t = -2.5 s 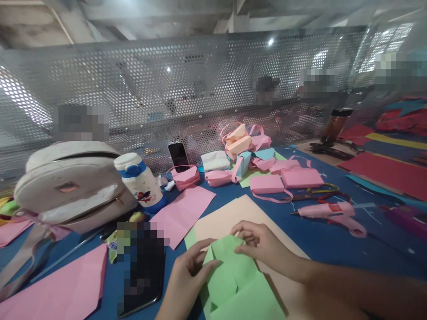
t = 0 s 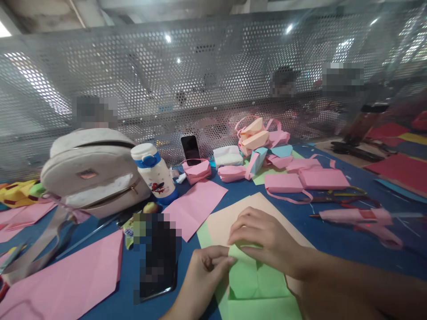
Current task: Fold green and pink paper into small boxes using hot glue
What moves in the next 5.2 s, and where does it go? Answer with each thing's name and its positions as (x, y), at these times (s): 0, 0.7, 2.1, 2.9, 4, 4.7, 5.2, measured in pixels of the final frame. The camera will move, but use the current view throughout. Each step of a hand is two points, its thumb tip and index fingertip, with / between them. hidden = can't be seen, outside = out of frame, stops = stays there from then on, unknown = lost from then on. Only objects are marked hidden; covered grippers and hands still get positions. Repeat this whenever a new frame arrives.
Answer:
folded green paper: (258, 289) (254, 289) (257, 297) (238, 286) (244, 285) (245, 286) (243, 281)
left hand: (243, 259)/(242, 270) (240, 254)/(243, 264) (237, 255)/(238, 276) (227, 244)/(224, 236) (226, 253)/(244, 245) (219, 254)/(237, 245) (223, 248)/(235, 237)
right hand: (236, 247)/(230, 247) (243, 244)/(235, 253) (236, 250)/(239, 251) (240, 248)/(236, 236) (241, 234)/(242, 235) (244, 243)/(239, 245) (239, 233)/(238, 234)

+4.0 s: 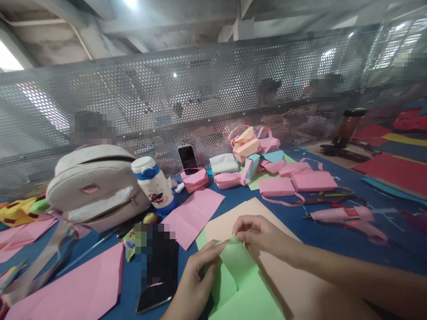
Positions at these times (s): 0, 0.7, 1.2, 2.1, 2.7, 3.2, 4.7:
left hand: (222, 257)/(239, 248) (216, 259)/(232, 249) (220, 253)/(231, 242) (221, 259)/(238, 247) (217, 259)/(229, 244) (224, 258)/(236, 256) (217, 266)/(221, 239)
right hand: (234, 238)/(237, 239) (238, 246)/(234, 248) (233, 237)/(233, 238) (234, 242)/(234, 243) (231, 241)/(232, 241) (229, 245)/(235, 243) (230, 254)/(229, 250)

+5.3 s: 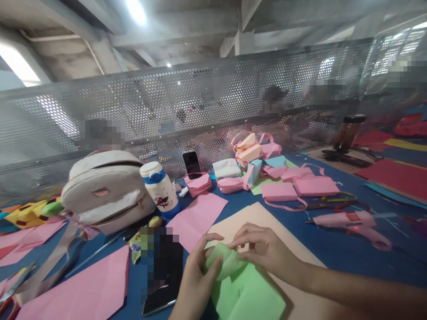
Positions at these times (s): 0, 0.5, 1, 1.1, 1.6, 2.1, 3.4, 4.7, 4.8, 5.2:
folded green paper: (244, 288) (244, 290) (246, 290) (247, 290) (245, 291) (243, 291) (241, 294) (243, 297) (244, 298) (243, 292)
left hand: (225, 256)/(222, 242) (230, 260)/(228, 244) (229, 263)/(230, 247) (230, 263)/(231, 248) (224, 261)/(230, 255) (229, 258)/(231, 255) (227, 257)/(230, 263) (233, 261)/(232, 271) (233, 261)/(232, 272) (226, 256)/(228, 264)
right hand: (235, 256)/(228, 251) (236, 285)/(230, 258) (233, 256)/(233, 254) (233, 254)/(234, 253) (236, 258)/(235, 254) (236, 263)/(236, 257) (236, 263)/(235, 263) (237, 264)/(243, 268) (237, 264)/(245, 270) (240, 259)/(244, 263)

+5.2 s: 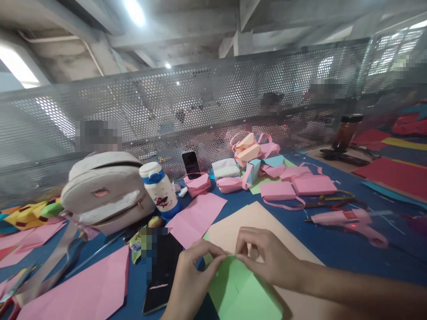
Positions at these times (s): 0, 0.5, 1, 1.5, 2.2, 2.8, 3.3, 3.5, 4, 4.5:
folded green paper: (242, 290) (245, 291) (246, 287) (245, 279) (242, 276) (239, 271) (232, 271) stops
left hand: (224, 254)/(227, 263) (227, 258)/(229, 267) (227, 253)/(227, 252) (227, 249)/(215, 271) (225, 249)/(232, 252) (225, 250)/(230, 245) (216, 245)/(212, 240) (216, 244)/(209, 242) (215, 245)/(208, 242) (216, 245)/(211, 249)
right hand: (239, 258)/(242, 261) (238, 262)/(242, 264) (239, 252)/(243, 253) (238, 237)/(242, 240) (237, 241)/(241, 242) (239, 234)/(240, 234) (238, 237)/(241, 238) (238, 235)/(239, 234) (238, 240)/(238, 235) (236, 242)/(238, 236)

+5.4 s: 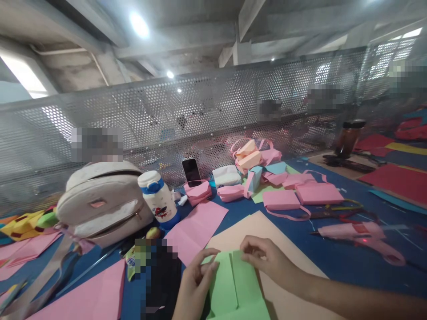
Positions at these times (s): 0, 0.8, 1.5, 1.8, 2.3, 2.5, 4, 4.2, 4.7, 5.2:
folded green paper: (235, 290) (243, 308) (244, 296) (247, 300) (248, 304) (247, 306) (245, 311) (246, 308) (245, 317) (249, 313)
left hand: (217, 262)/(219, 257) (233, 261)/(221, 283) (227, 262)/(231, 264) (232, 269)/(233, 285) (232, 269)/(236, 274) (232, 269)/(233, 270) (232, 273)/(234, 271) (233, 274)/(234, 271) (237, 270)/(228, 276) (235, 270)/(229, 277)
right hand: (239, 256)/(243, 260) (233, 264)/(238, 263) (241, 255)/(245, 259) (240, 258)/(243, 259) (241, 262)/(248, 266) (239, 268)/(244, 271) (234, 272)/(237, 273) (234, 274)/(237, 274) (236, 273)/(238, 273) (241, 271)/(244, 275)

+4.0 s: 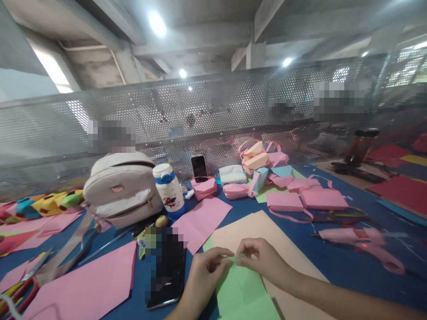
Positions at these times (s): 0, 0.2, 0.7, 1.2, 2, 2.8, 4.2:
folded green paper: (243, 293) (243, 291) (242, 297) (246, 295) (250, 301) (252, 304) (255, 298)
left hand: (233, 259)/(235, 259) (234, 261)/(234, 259) (238, 257)/(229, 262) (236, 257)/(230, 263) (231, 258)/(232, 266) (228, 260)/(232, 263) (237, 286)/(247, 273)
right hand: (235, 260)/(237, 261) (234, 261)/(237, 262) (236, 260)/(238, 260) (241, 259)/(244, 263) (243, 274)/(235, 278) (235, 281)/(231, 311) (257, 269)/(249, 265)

